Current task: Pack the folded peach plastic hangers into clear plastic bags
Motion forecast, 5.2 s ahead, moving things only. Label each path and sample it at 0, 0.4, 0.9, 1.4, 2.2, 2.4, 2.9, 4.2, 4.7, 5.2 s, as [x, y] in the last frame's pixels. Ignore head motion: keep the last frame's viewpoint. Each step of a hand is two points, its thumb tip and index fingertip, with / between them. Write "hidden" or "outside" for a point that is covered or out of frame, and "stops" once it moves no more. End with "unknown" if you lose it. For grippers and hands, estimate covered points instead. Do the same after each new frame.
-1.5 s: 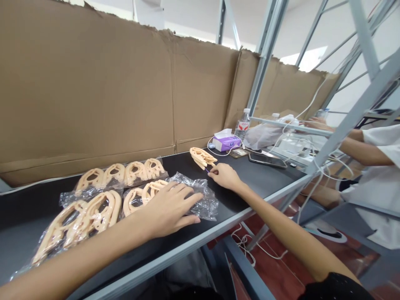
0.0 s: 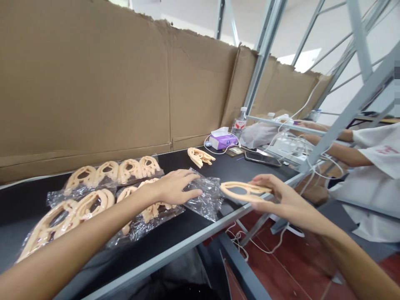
folded peach plastic hanger: [245, 192] [207, 188] [207, 189] [200, 189] [187, 198] stops
folded peach plastic hanger: [201, 155] [201, 155] [201, 155] [201, 155] [201, 155] [213, 157] [214, 193] [194, 191] stops
folded peach plastic hanger: hidden hidden hidden hidden hidden [194, 157] [194, 157] [197, 156] [198, 156] [235, 187]
left hand: [202, 194]/[201, 179] [204, 194]/[203, 181] [202, 196]/[196, 173] [200, 199]/[197, 172] [200, 197]/[196, 172] [199, 194]/[196, 171] [198, 171]/[193, 166] [197, 174]/[194, 177] unknown
right hand: [250, 202]/[251, 182] [213, 200]/[215, 181] [217, 204]/[221, 187] [206, 202]/[210, 188] [200, 162]/[205, 150] [213, 163]/[219, 152] [225, 205]/[231, 192] [197, 160]/[203, 153] [200, 163]/[205, 151] [248, 197]/[254, 180]

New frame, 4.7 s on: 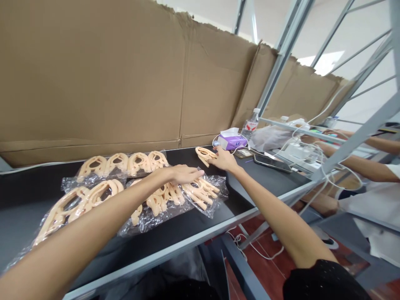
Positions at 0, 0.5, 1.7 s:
folded peach plastic hanger: [207, 154] [247, 188] [206, 183]
right hand: [208, 161]/[213, 150] [258, 200]/[265, 183] [212, 199]/[220, 178]

